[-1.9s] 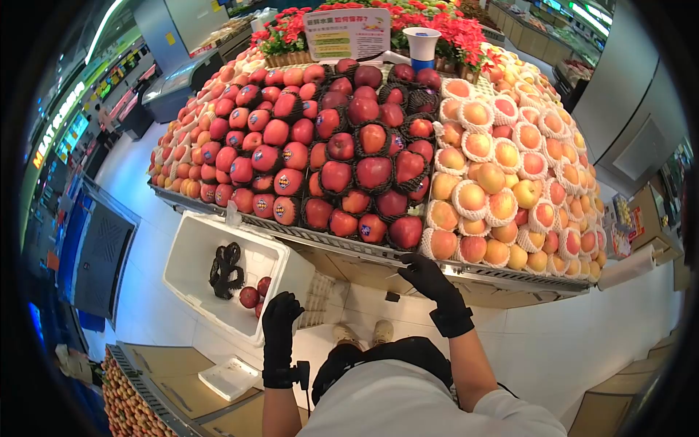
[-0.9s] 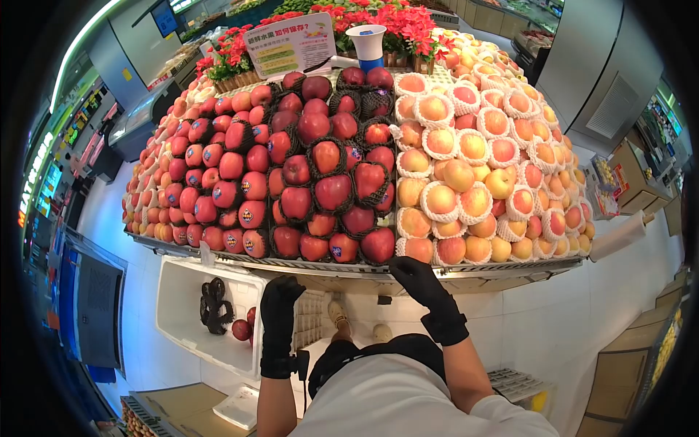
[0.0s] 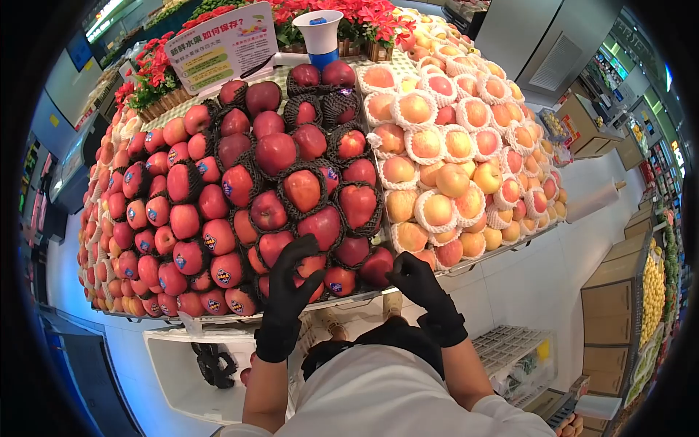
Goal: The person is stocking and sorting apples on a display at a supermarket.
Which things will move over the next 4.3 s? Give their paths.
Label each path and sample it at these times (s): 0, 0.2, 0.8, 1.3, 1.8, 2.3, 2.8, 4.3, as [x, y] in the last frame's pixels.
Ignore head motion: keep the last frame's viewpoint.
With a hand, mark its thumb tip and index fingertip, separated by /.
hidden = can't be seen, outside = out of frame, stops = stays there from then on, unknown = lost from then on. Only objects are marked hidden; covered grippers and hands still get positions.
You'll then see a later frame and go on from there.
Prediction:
red apple: [357, 204] [357, 204] [365, 206] [365, 207] [367, 208] [359, 224] [356, 217] [334, 221]
black foam net sleeve: [362, 226] [362, 226] [374, 221] [375, 217] [383, 206] [371, 226] [365, 243] [352, 241]
left hand: [322, 275]/[313, 245] [348, 260]/[338, 230] [376, 231]/[385, 180] [376, 228]/[385, 188] [401, 231]/[388, 177] [381, 254]/[372, 196] [349, 246]/[319, 207] [343, 243]/[327, 216]
right hand: [387, 276]/[398, 274] [394, 261]/[403, 258] [400, 255]/[410, 252] [399, 253]/[405, 249] [405, 225]/[399, 211] [374, 236]/[365, 209] [383, 219]/[366, 210] [354, 237]/[355, 197]

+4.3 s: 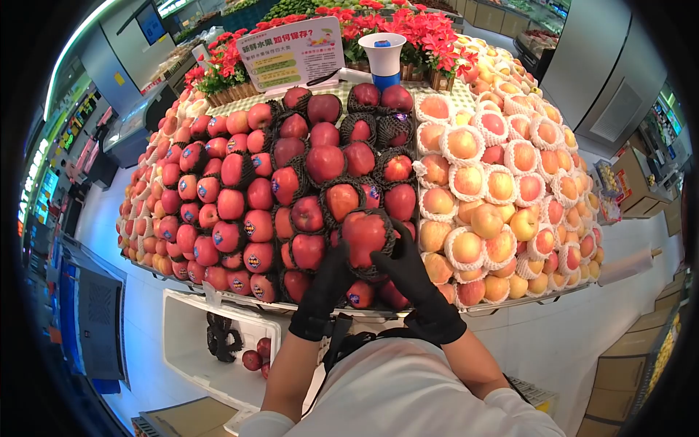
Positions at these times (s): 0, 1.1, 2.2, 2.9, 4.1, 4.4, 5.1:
red apple: [365, 237] [382, 229] [415, 233] [392, 235] [351, 294] [327, 313] [244, 350]
black foam net sleeve: [377, 259] [357, 225] [331, 242] [351, 236] [380, 297] [355, 314] [226, 341]
left hand: [365, 258]/[359, 231] [362, 239]/[362, 230] [317, 255]/[320, 239] [347, 252]/[350, 233] [322, 301]/[342, 277] [349, 317]/[323, 295] [246, 354]/[225, 331]
right hand: [373, 255]/[385, 219] [376, 256]/[398, 212] [386, 251]/[412, 218] [412, 228]/[396, 214] [395, 287]/[382, 264] [358, 308]/[344, 289] [249, 347]/[247, 329]

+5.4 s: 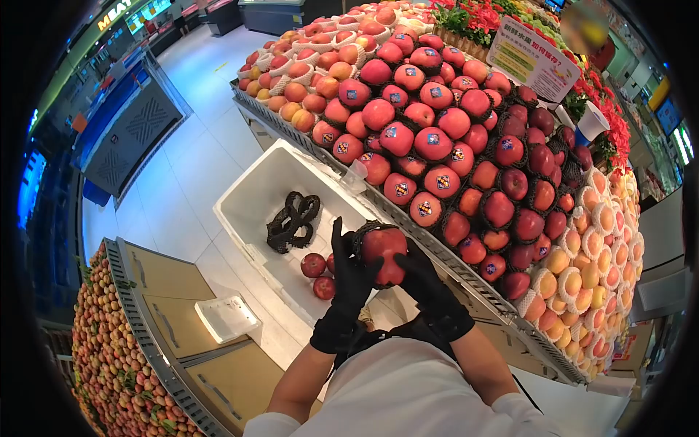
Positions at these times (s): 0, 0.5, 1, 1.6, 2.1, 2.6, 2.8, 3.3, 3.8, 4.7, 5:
red apple: [383, 253] [354, 246] [338, 251] [331, 241] [342, 245] [354, 247] stops
black foam net sleeve: [366, 235] [369, 231] [360, 240] [377, 254] [381, 270] [384, 279] [387, 280] [386, 279] [378, 258] [328, 232] [288, 214]
left hand: [383, 256]/[339, 221] [351, 254]/[340, 232] [330, 252]/[325, 238] [345, 249]/[327, 226] [352, 249]/[339, 233] [362, 251]/[352, 236] [363, 250]/[354, 238] [358, 250]/[345, 231] [338, 238]/[323, 225] [308, 221]/[306, 221] [277, 209]/[276, 214]
right hand: [396, 255]/[388, 235] [350, 254]/[358, 222] [354, 226]/[350, 222] [379, 232]/[375, 229] [384, 237]/[380, 236] [388, 245]/[385, 240] [391, 241]/[389, 240] [387, 243]/[384, 242] [379, 230]/[374, 227] [361, 217]/[359, 201] [375, 221]/[372, 210]

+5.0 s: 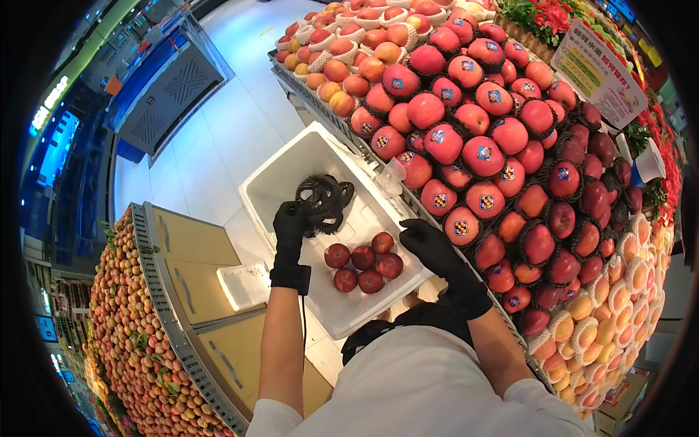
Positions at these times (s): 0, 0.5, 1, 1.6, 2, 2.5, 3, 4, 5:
left hand: [302, 203]/[301, 207] [291, 196]/[283, 192] [298, 217]/[298, 210] [303, 245]/[309, 238] [325, 254]/[325, 236] [356, 262]/[351, 236] [433, 272]/[435, 244] [513, 323]/[516, 304] [517, 326]/[521, 314]
right hand: [403, 240]/[402, 225] [409, 242]/[409, 229] [401, 245]/[402, 224] [415, 255]/[419, 233] [431, 282]/[455, 243] [466, 300]/[499, 267] [525, 320]/[544, 301] [555, 347]/[555, 343] [544, 358]/[545, 349]

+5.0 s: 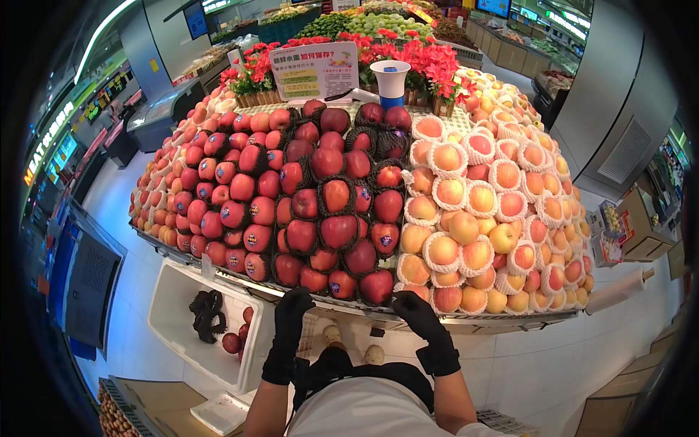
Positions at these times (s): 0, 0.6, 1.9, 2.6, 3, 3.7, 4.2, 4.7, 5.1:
dark red apple: [327, 163] [327, 163] [327, 163] [325, 163] [327, 165] [338, 144] [336, 180] [332, 188] [337, 198]
black foam net sleeve: [315, 178] [315, 178] [315, 178] [313, 174] [316, 174] [326, 148] [325, 177] [323, 175] [327, 183]
left hand: [306, 300]/[305, 290] [290, 261]/[288, 251] [282, 222]/[275, 204] [301, 223]/[293, 200] [303, 221]/[295, 199] [296, 208]/[292, 194] [314, 183]/[313, 164] [323, 197]/[311, 172] [322, 213]/[314, 191]
right hand: [394, 306]/[394, 299] [389, 273]/[401, 259] [337, 194]/[349, 161] [316, 182]/[312, 145] [320, 176]/[314, 146] [322, 160]/[326, 123] [317, 193]/[330, 147] [327, 201]/[352, 163] [317, 212]/[351, 176]

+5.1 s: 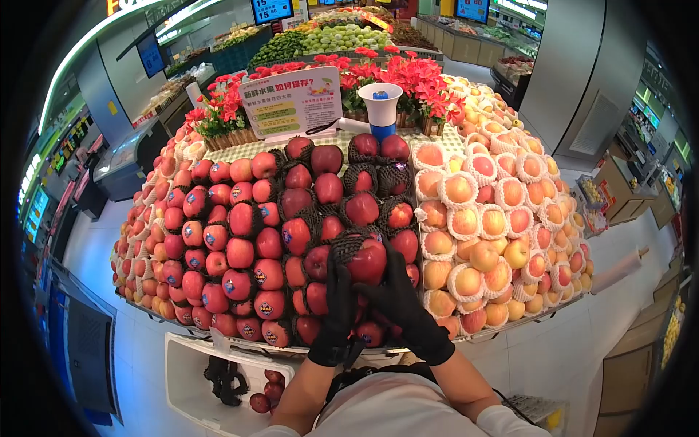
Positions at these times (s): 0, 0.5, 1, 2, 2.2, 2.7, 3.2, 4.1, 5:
dark red apple: [365, 260] [372, 269] [365, 259] [394, 253] [397, 255] [382, 258] [402, 260] [373, 258] [371, 270]
black foam net sleeve: [349, 246] [359, 247] [352, 239] [354, 266] [351, 265] [356, 262] [362, 261] [336, 262] [333, 263]
left hand: [351, 279]/[337, 257] [338, 256]/[344, 238] [335, 255]/[359, 249] [332, 262]/[350, 245] [333, 262]/[347, 246] [366, 271]/[362, 246] [353, 269]/[365, 260] [355, 268]/[343, 242] [354, 274]/[349, 247]
right hand: [355, 288]/[383, 240] [358, 290]/[385, 249] [361, 283]/[381, 242] [377, 281]/[393, 248] [388, 274]/[399, 248] [402, 264]/[405, 240] [385, 284]/[402, 245] [388, 278]/[391, 246] [377, 299]/[388, 250]

